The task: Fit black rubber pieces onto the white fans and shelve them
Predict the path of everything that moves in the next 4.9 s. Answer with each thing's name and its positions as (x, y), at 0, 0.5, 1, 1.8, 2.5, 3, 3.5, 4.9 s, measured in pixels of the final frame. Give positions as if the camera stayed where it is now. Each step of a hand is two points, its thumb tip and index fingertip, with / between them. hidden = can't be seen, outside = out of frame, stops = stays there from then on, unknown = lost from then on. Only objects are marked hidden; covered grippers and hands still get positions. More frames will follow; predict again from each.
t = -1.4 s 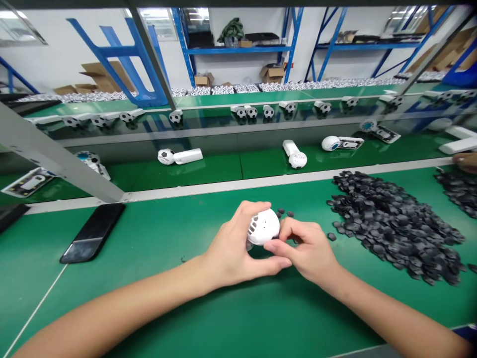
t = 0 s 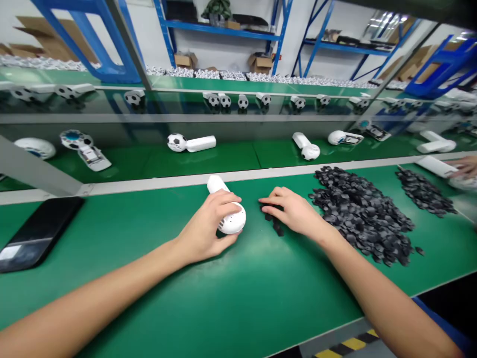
white handheld fan: (227, 207) (223, 205) (228, 200) (231, 206) (231, 210) (232, 210) (225, 208) (236, 193)
left hand: (238, 228)/(243, 209) (235, 230)/(232, 204) (241, 224)/(234, 191) (254, 247)/(238, 199) (254, 247)/(243, 206) (248, 237)/(239, 207) (239, 230)/(236, 205) (255, 249)/(249, 216)
right hand: (264, 208)/(258, 204) (257, 219)/(259, 216) (249, 226)/(246, 225) (242, 230)/(250, 232) (240, 233)/(238, 209) (275, 204)/(267, 200) (268, 204)/(266, 205) (240, 232)/(247, 236)

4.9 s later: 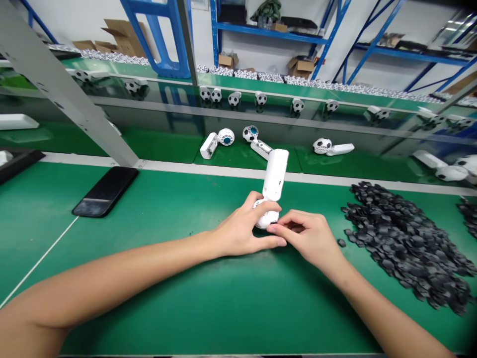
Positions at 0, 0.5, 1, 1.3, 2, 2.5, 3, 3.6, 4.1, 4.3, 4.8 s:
white handheld fan: (272, 189) (272, 190) (271, 188) (265, 179) (283, 196) (289, 206) (289, 209) (288, 198) (294, 179) (300, 164) (294, 137)
left hand: (284, 246)/(281, 213) (276, 229)/(277, 214) (270, 217)/(273, 202) (268, 214)/(260, 180) (271, 229)/(275, 201) (267, 231)/(277, 207) (270, 238)/(279, 211) (273, 222)/(266, 214) (260, 208)/(264, 192) (266, 203)/(260, 188) (265, 142)/(249, 145)
right hand: (270, 227)/(276, 232) (288, 217)/(279, 220) (308, 218)/(301, 212) (307, 213)/(301, 214) (275, 221)/(276, 222) (269, 227)/(273, 223) (271, 226)/(270, 226) (309, 203)/(294, 209) (297, 221)/(293, 221) (295, 223)/(291, 221) (302, 215)/(299, 223)

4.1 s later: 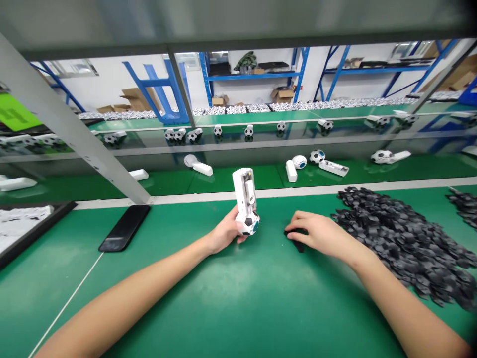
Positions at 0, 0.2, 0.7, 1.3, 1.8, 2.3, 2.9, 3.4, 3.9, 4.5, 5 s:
white handheld fan: (246, 202) (253, 191) (260, 168) (280, 169) stops
white handheld fan: (198, 165) (198, 165) (198, 165) (230, 158) (268, 245) (250, 239) (256, 249) (252, 246) (252, 244) (257, 215) (265, 220)
black rubber piece: hidden hidden hidden hidden hidden (282, 219) (269, 229) hidden hidden hidden hidden
left hand: (249, 225)/(254, 210) (256, 220)/(252, 207) (253, 167)/(241, 171) (232, 149)/(229, 148) (275, 257)/(282, 212) (264, 213)/(257, 204) (278, 233)/(265, 209) (275, 228)/(269, 212) (275, 230)/(269, 213) (268, 231)/(264, 202) (285, 246)/(270, 205)
right hand: (289, 233)/(286, 233) (287, 234)/(285, 234) (290, 226)/(290, 235) (293, 217)/(290, 224) (291, 219)/(288, 226) (283, 218)/(285, 224) (269, 228)/(275, 234) (295, 216)/(292, 220) (294, 231)/(291, 233) (279, 229)/(282, 233) (274, 231)/(282, 237)

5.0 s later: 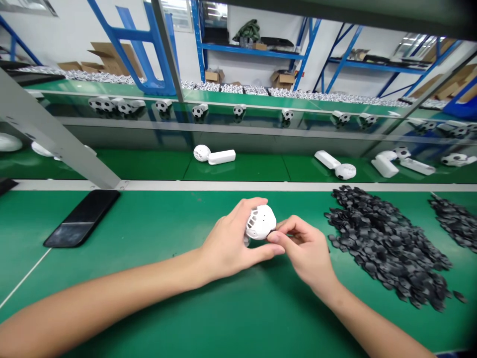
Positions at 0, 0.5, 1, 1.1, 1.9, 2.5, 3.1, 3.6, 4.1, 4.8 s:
white handheld fan: (259, 223) (261, 224) (252, 211) (255, 216) (252, 215) (254, 212) (251, 211) (252, 212) (257, 215) (256, 218)
black rubber piece: (272, 233) (272, 234) (262, 221) hidden hidden hidden hidden hidden hidden hidden
left hand: (279, 251)/(266, 203) (280, 247)/(270, 206) (269, 228)/(262, 201) (271, 238)/(264, 192) (261, 238)/(257, 204) (260, 236)/(259, 203) (260, 234)/(256, 201) (260, 235)/(258, 202) (276, 258)/(263, 206) (273, 248)/(262, 211)
right hand: (268, 234)/(276, 240) (272, 232)/(281, 247) (288, 234)/(282, 231) (288, 236)/(282, 234) (280, 225)/(275, 225) (275, 241)/(264, 240) (279, 233)/(265, 225) (276, 241)/(265, 238) (262, 237)/(274, 244) (268, 235)/(263, 214)

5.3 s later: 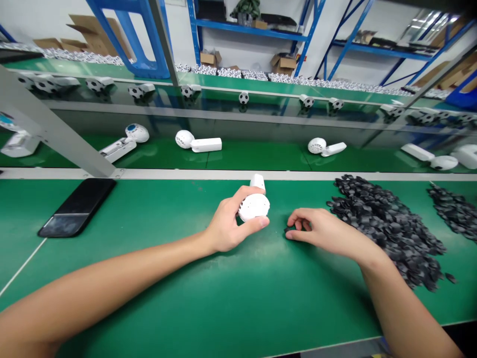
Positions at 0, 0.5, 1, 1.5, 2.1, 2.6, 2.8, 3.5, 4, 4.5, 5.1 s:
white handheld fan: (255, 201) (251, 203) (258, 188) (259, 191) (261, 194) (257, 189) (256, 186) (262, 197) (265, 191) (282, 210) (286, 201)
left hand: (268, 221)/(263, 197) (268, 227)/(266, 198) (264, 233)/(274, 207) (275, 242)/(271, 219) (265, 215)/(263, 211) (267, 218)/(252, 176) (265, 220)/(260, 193) (267, 235)/(268, 211) (264, 231)/(265, 203) (263, 234)/(274, 209) (266, 237)/(273, 210)
right hand: (287, 233)/(291, 230) (282, 227)/(281, 224) (267, 229)/(273, 234) (261, 230)/(274, 232) (293, 232)/(300, 232) (295, 241)/(301, 240) (293, 228)/(297, 234) (277, 216)/(285, 225) (274, 221)/(272, 220) (267, 231)/(269, 227) (266, 226)/(271, 226)

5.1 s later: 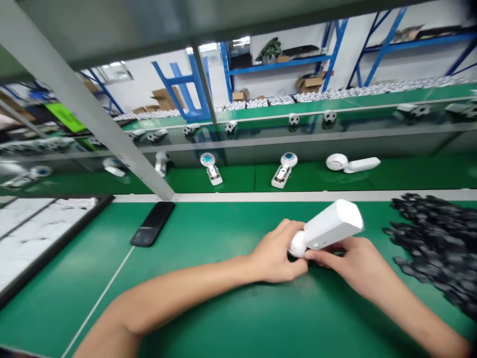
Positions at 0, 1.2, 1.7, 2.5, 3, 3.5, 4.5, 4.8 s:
white handheld fan: (325, 229) (324, 204) (286, 166) (282, 175) stops
handful of black rubber pieces: hidden hidden hidden (442, 231) (394, 226) (346, 230) (359, 243) (348, 244)
left hand: (307, 265)/(312, 235) (299, 232)/(292, 212) (294, 174)/(278, 170) (268, 235)/(269, 219) (266, 241)/(268, 229) (266, 243)/(269, 239) (265, 244)/(268, 243) (265, 244)/(268, 243)
right hand: (307, 252)/(312, 253) outside/(447, 202) (434, 235)/(446, 224) (440, 221)/(444, 231) (393, 213)/(393, 229) (352, 213)/(351, 221) (377, 220)/(378, 232) (349, 226)/(346, 229)

